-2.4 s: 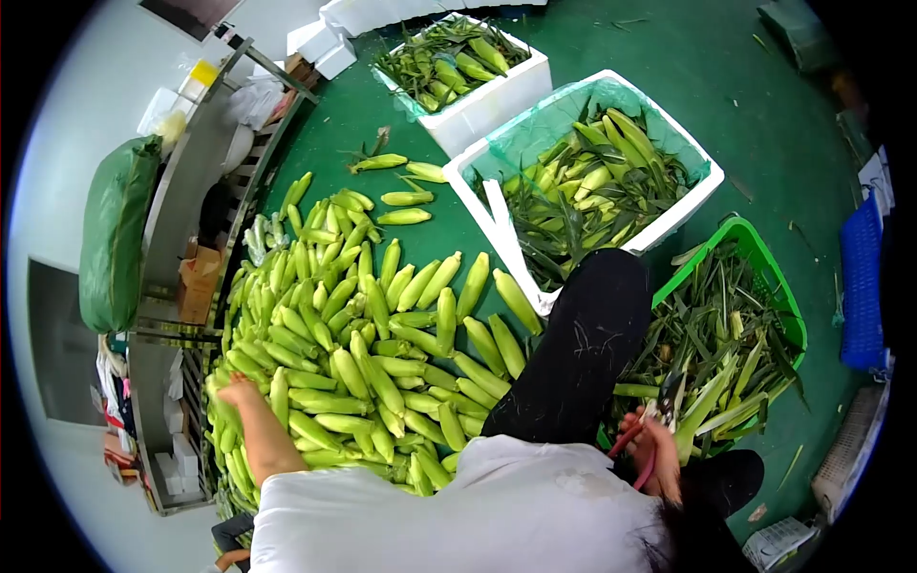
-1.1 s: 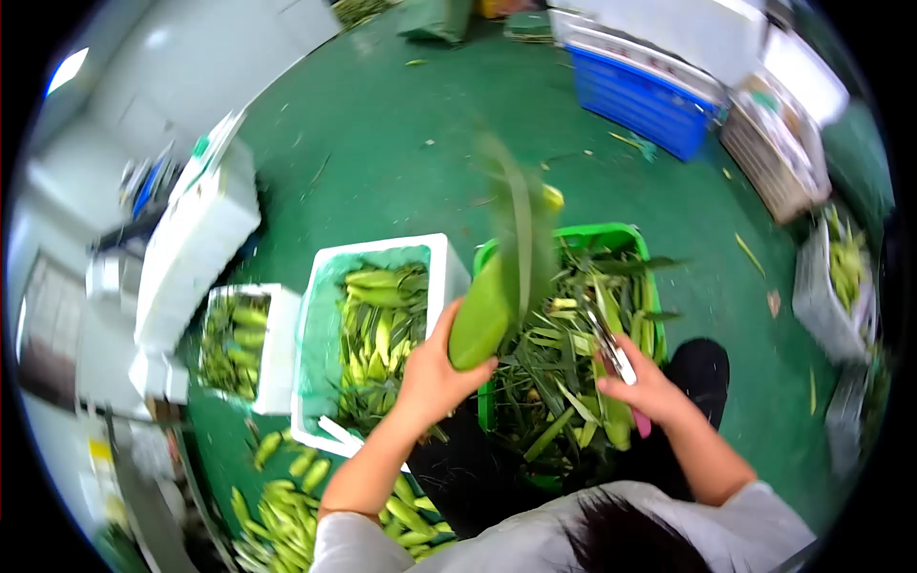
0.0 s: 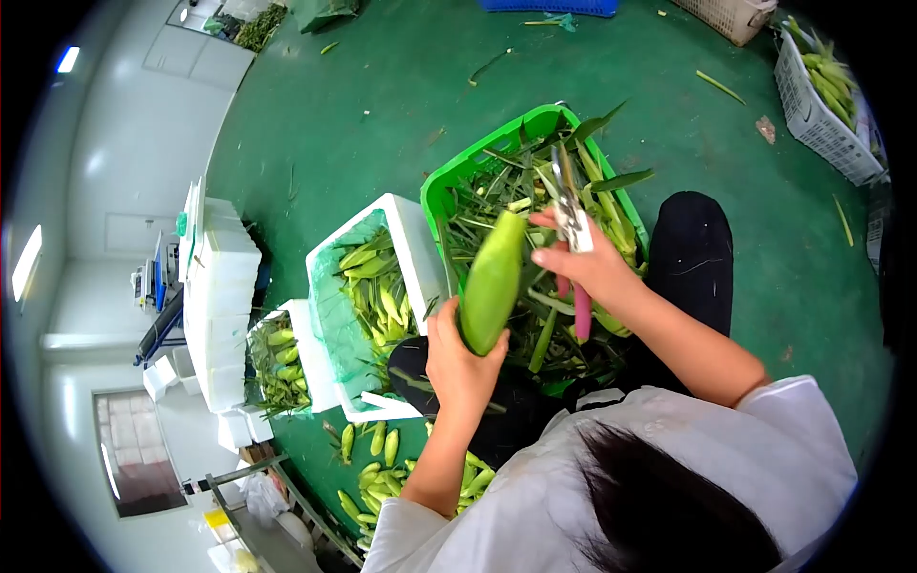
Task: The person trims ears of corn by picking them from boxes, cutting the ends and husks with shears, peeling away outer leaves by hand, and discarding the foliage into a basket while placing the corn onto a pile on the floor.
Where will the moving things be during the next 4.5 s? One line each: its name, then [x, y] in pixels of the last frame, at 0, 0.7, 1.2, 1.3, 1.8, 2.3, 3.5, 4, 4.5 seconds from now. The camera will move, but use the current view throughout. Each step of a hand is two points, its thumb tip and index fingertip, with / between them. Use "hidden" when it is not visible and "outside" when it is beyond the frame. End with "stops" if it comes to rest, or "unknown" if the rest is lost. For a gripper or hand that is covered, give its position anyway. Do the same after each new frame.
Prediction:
pink-handled pruning shears: [572, 226] [570, 303] [588, 309] [586, 306] [589, 298] [544, 300] [567, 324] [501, 313] [554, 359]
ear of corn: [491, 284] [503, 319] [478, 321] [487, 325] [491, 363] [490, 292] [510, 353] [471, 365] outside
left hand: [500, 334]/[453, 301] [468, 324]/[480, 270] [462, 320]/[483, 297] [483, 333]/[491, 307] [503, 358]/[502, 332] [498, 317]/[460, 285] [521, 372]/[495, 322] [494, 429]/[467, 374] outside
right hand: [539, 252]/[544, 217] [564, 346]/[547, 291] [569, 344]/[574, 271] [575, 342]/[571, 271] [573, 326]/[573, 314] [521, 329]/[523, 301] [544, 361]/[531, 334] [501, 330]/[480, 316] [556, 371]/[549, 357]

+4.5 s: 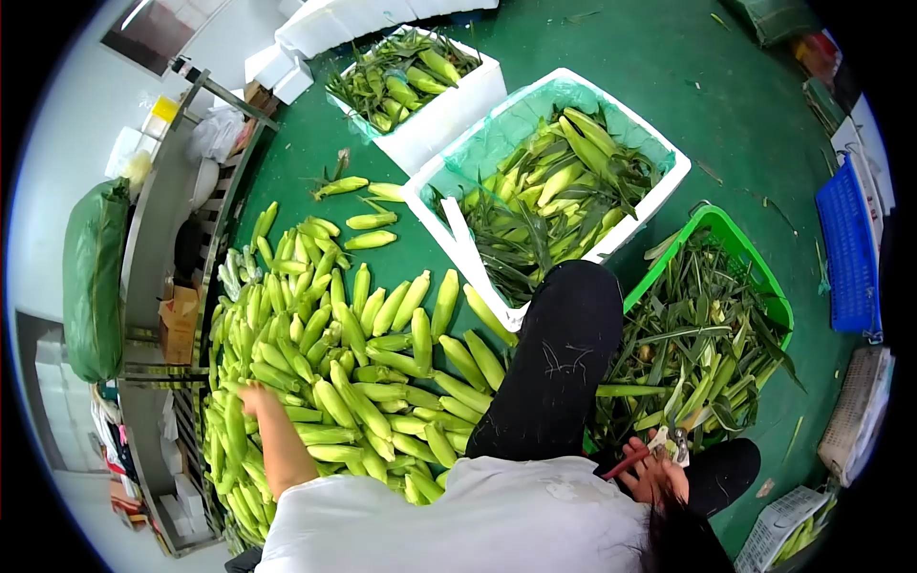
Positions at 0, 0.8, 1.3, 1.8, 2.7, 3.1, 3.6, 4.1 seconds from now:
pink-handled pruning shears: [665, 446] [687, 436] [714, 410] [728, 422] [723, 449] [709, 488] [714, 450] [712, 491]
ear of corn: hidden [527, 193] [693, 202] [730, 364] [706, 391] [711, 376] [706, 415] [693, 441]
left hand: [237, 377]/[241, 373] [530, 206]/[528, 189] [673, 226]/[679, 181] [707, 388]/[722, 341] [712, 350]/[732, 353] [718, 399]/[714, 355] [705, 441]/[715, 396] [688, 463]/[694, 435]
right hand: [667, 461]/[652, 432] [689, 439]/[666, 426] [692, 415]/[712, 385] [711, 435]/[713, 430] [704, 452]/[718, 433] [689, 496]/[727, 458] [699, 469]/[719, 420] [695, 507]/[693, 489]

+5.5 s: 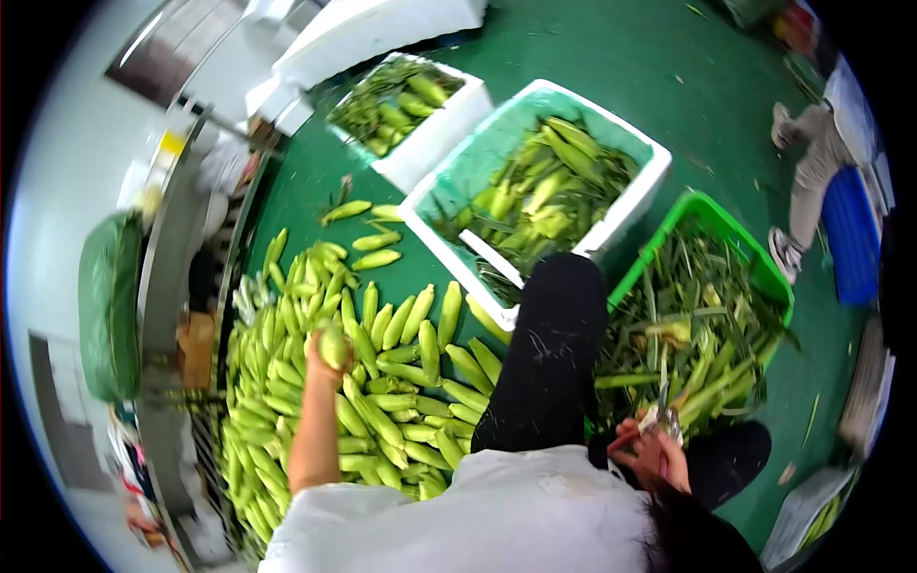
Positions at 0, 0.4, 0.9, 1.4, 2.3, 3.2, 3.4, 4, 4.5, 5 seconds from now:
pink-handled pruning shears: [658, 421] [649, 406] [679, 395] [693, 404] [693, 423] [693, 437] [720, 429] [697, 440] [699, 462] [660, 410]
ear of corn: hidden hidden [535, 225] [608, 172] [676, 384] [670, 367] [649, 332] [655, 413] [660, 437] [289, 387]
left hand: [320, 329]/[336, 332] [432, 210]/[434, 200] [528, 245]/[509, 241] [577, 195]/[572, 168] [628, 417]/[660, 369] [659, 317]/[678, 331] [641, 281]/[681, 301] [676, 415]/[655, 418] [671, 432]/[648, 451] [267, 380]/[277, 372]
right hand: [661, 433]/[644, 413] [648, 425]/[625, 406] [666, 415]/[661, 398] [669, 422]/[678, 389] [680, 432]/[692, 408] [674, 444]/[688, 412] [702, 431]/[724, 418] [680, 453]/[690, 416] [678, 481]/[677, 459] [662, 409]/[643, 407]

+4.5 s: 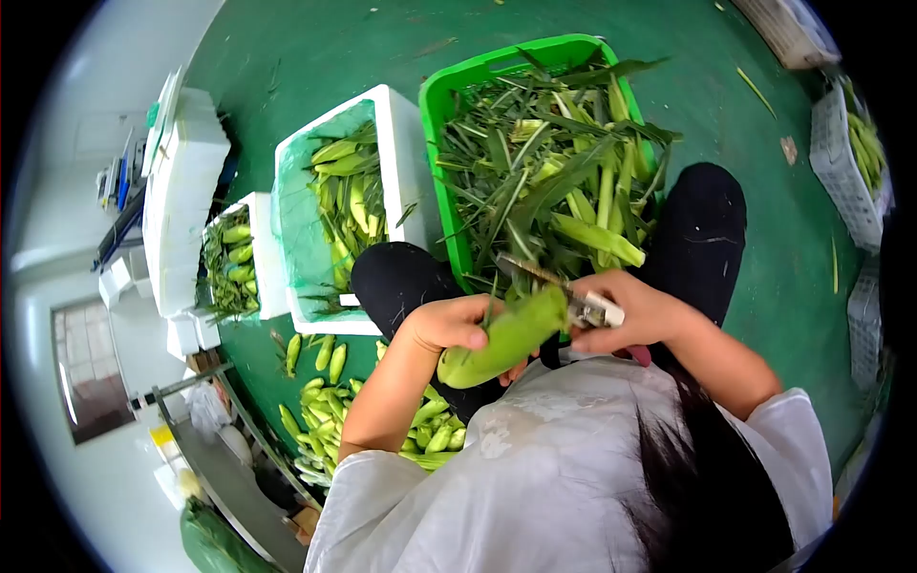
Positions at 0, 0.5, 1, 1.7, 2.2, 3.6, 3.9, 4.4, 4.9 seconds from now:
pink-handled pruning shears: [592, 309] [540, 282] [539, 281] [532, 247] [672, 247] [663, 157] [651, 154] [662, 164] [575, 271]
ear of corn: [504, 338] [360, 501] hidden hidden hidden hidden hidden hidden hidden
ear of corn: hidden hidden [392, 248] [267, 160] [510, 166] [531, 153] [589, 143] [473, 196] [489, 199]
white foam strip: [348, 299] [348, 299] [348, 299] [243, 281] [462, 190] [479, 152] stops
left hand: [477, 341]/[533, 345] [343, 511]/[345, 500] [390, 263]/[381, 251] [309, 193]/[257, 185] [517, 197]/[542, 192] [548, 229]/[517, 177] [587, 228]/[545, 174] [447, 219]/[474, 167] [493, 243]/[471, 227]
right hand: [576, 354]/[564, 328] [537, 283]/[532, 292] [538, 282]/[533, 289] [522, 275]/[511, 248] [648, 289]/[649, 221] [638, 173]/[640, 143] [611, 172]/[624, 118] [635, 181]/[658, 139] [548, 298]/[557, 244]

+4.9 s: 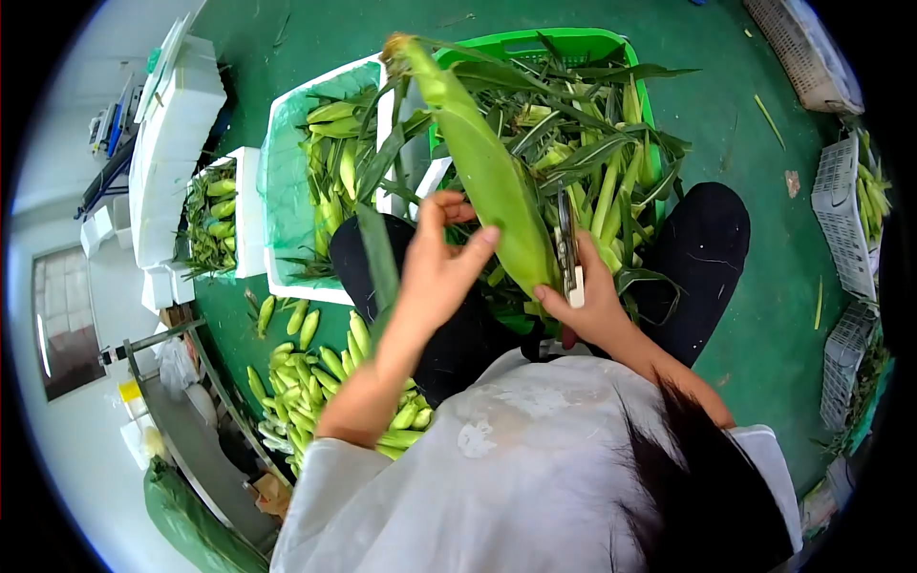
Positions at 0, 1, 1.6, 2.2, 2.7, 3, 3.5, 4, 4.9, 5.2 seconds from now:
pink-handled pruning shears: [570, 266] [621, 211] [567, 244] [592, 291] [586, 297] [552, 289] [595, 267] [582, 281] [530, 274] [527, 272]
ear of corn: [490, 179] [399, 208] [486, 238] [479, 263] [500, 294] [488, 312] [499, 329] [532, 300] [329, 476] hidden
left hand: [489, 225]/[468, 205] [411, 201]/[391, 189] [486, 296]/[461, 217] [458, 316]/[453, 252] [485, 323]/[497, 291] [464, 332]/[511, 322] [506, 332]/[497, 277] [526, 312]/[525, 269] [310, 481]/[314, 469] [261, 414]/[262, 409]
right hand: [538, 291]/[554, 235] [592, 214]/[621, 169] [544, 289]/[553, 204] [575, 327]/[571, 312] [574, 339]/[552, 300] [552, 321]/[523, 302] [562, 301]/[558, 279] [556, 306]/[550, 283] [529, 274]/[516, 277] [530, 274]/[517, 278]

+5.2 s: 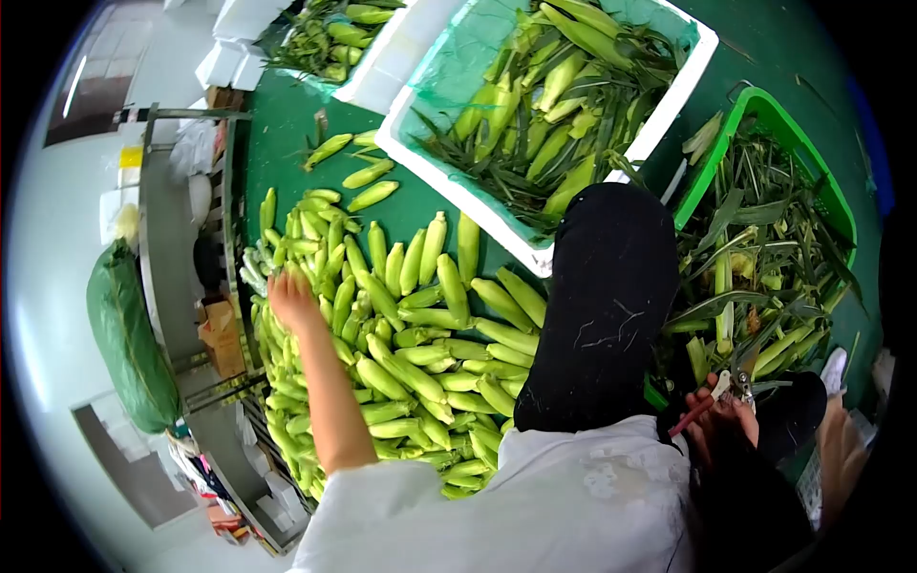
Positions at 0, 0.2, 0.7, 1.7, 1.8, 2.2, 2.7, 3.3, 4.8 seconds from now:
pink-handled pruning shears: [731, 388] [735, 393] [758, 377] [791, 412] [788, 402] [832, 378] [803, 428] [783, 417] [729, 383]
ear of corn: hidden hidden [517, 73] [755, 389] [748, 383] [778, 396] [779, 441] [772, 380] [311, 372]
left hand: [280, 290]/[282, 279] [470, 121]/[462, 119] [509, 89]/[514, 104] [727, 440]/[733, 386] [715, 434]/[724, 385] [745, 429]/[750, 370] [769, 391]/[811, 389] [743, 409]/[784, 356] [290, 369]/[304, 352]
right hand: [739, 399]/[711, 377] [735, 417]/[708, 388] [755, 403]/[734, 370] [776, 429]/[799, 391] [773, 418]/[781, 396] [820, 388]/[825, 350] [791, 455]/[791, 412] [765, 443]/[787, 382] [722, 408]/[709, 376]

